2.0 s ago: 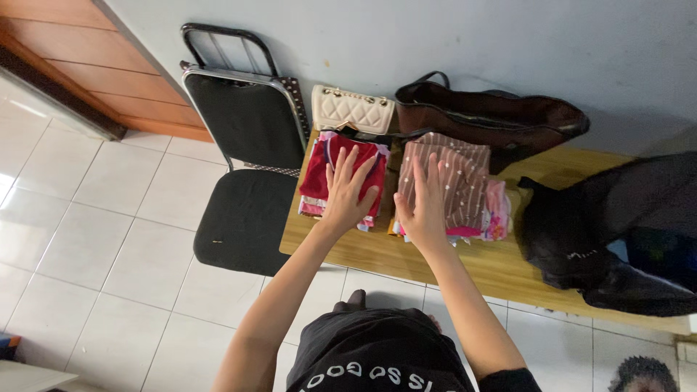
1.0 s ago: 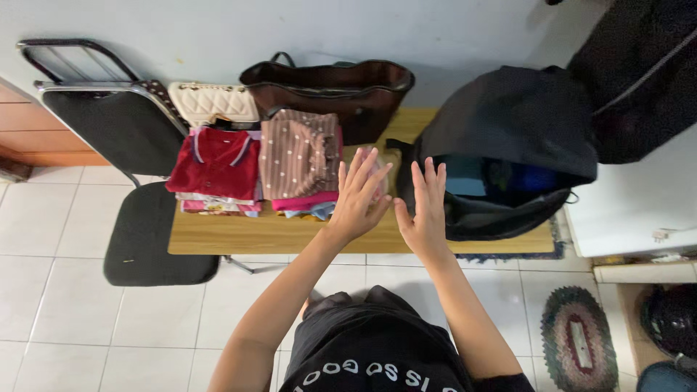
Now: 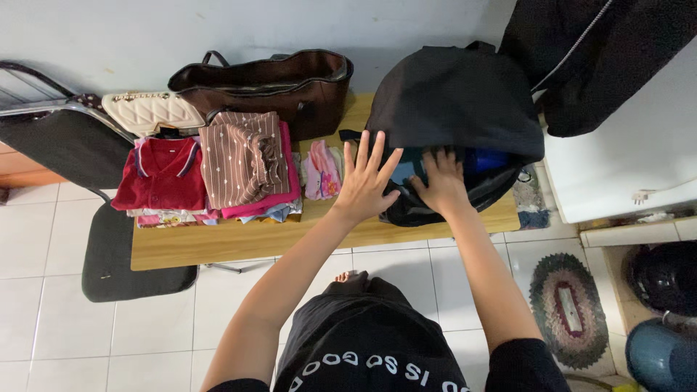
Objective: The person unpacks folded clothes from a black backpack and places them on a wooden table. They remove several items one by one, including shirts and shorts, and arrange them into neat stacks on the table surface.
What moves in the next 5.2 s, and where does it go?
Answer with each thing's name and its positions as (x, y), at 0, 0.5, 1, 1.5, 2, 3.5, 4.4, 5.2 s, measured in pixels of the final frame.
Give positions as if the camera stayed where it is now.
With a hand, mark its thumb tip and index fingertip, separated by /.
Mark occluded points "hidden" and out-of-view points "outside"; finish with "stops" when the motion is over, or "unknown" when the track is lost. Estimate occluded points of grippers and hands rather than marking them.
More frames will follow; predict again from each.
light blue folded shirt: (408, 169) (424, 164) (421, 162) (418, 167) (437, 171) (247, 202) (177, 175) (182, 168)
left hand: (397, 194)/(401, 148) (402, 191)/(406, 145) (396, 190)/(401, 145) (401, 186)/(403, 143) (387, 177)/(400, 144) (197, 225)/(196, 193) (144, 186)/(135, 166) (159, 195)/(148, 172)
right hand: (412, 178)/(427, 146) (423, 183)/(442, 156) (428, 174)/(449, 166) (427, 161)/(426, 153) (454, 169)/(450, 167) (283, 209)/(281, 192) (206, 188)/(208, 161) (210, 190)/(218, 157)

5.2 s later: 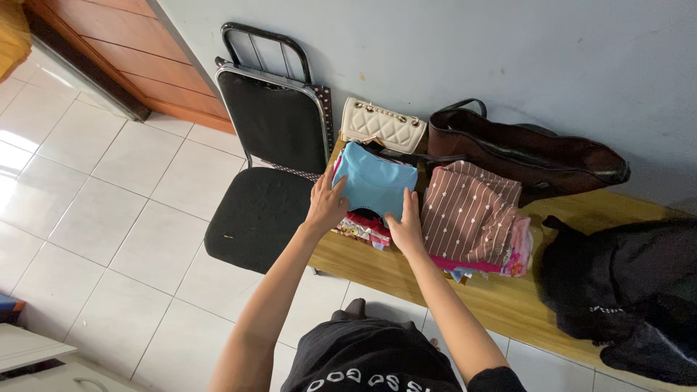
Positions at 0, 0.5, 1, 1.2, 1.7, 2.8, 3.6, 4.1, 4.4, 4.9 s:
black shirt with cartoon girl print: (646, 290) (646, 290) (646, 290) (646, 290) (646, 290) (646, 290) (616, 271) (635, 278) (647, 294) outside
left hand: (344, 200)/(345, 175) (393, 209)/(393, 173) (481, 244)/(492, 204) (519, 263)/(539, 222) (606, 317)/(636, 279) (630, 327)/(675, 287) (626, 327)/(671, 284) (628, 322)/(671, 279) (637, 322)/(679, 280) (664, 362)/(666, 345)
right hand: (387, 213)/(408, 186) (417, 215)/(441, 182) (501, 251)/(541, 216) (540, 273)/(585, 241) (630, 329)/(686, 304) (592, 301)/(611, 272) (586, 277)/(613, 280) (615, 276)/(618, 268) (660, 289)/(652, 281) outside

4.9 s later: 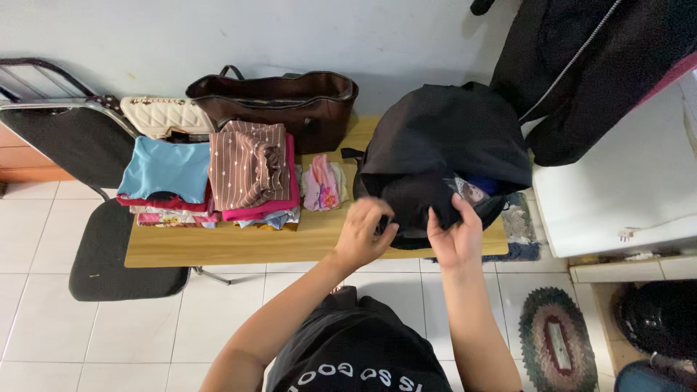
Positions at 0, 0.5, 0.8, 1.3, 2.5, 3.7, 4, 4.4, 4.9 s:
black shirt with cartoon girl print: (427, 199) (404, 207) (341, 214) (270, 215) (159, 162) (167, 166) stops
left hand: (395, 227)/(391, 213) (375, 241)/(404, 231) (314, 220)/(325, 202) (266, 220)/(255, 201) (127, 154)/(137, 139) (163, 184)/(147, 154) (195, 178)/(175, 143) (251, 182)/(236, 143) (347, 199)/(337, 159)
right hand: (457, 196)/(449, 193) (419, 208)/(415, 195) (369, 222)/(366, 201) (341, 193)/(302, 205) (190, 161)/(202, 146) (194, 187)/(205, 150) (204, 183)/(207, 142) (260, 186)/(269, 144) (351, 207)/(364, 169)

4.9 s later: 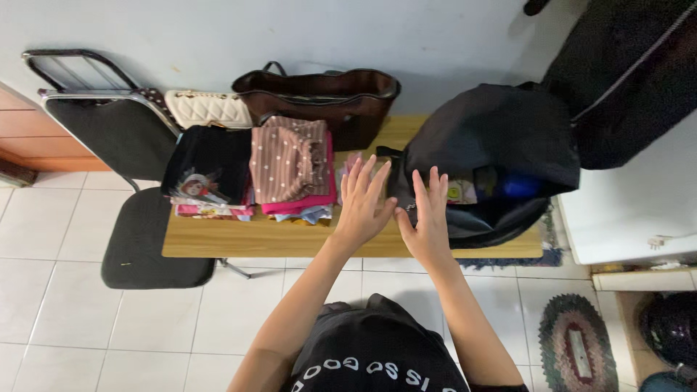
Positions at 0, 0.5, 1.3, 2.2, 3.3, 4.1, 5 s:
yellow cartoon print garment: (460, 191) (460, 191) (460, 191) (459, 190) (495, 194) (466, 223) (229, 240)
left hand: (394, 203)/(388, 164) (435, 221)/(431, 182) (434, 209)/(455, 179) (434, 210)/(459, 180) (442, 205)/(449, 174) (395, 224)/(389, 212) (243, 221)/(221, 193)
right hand: (398, 210)/(416, 174) (460, 222)/(471, 193) (440, 206)/(450, 187) (447, 205)/(454, 203) (492, 197)/(482, 187) (442, 214)/(436, 200) (337, 194)/(289, 206)

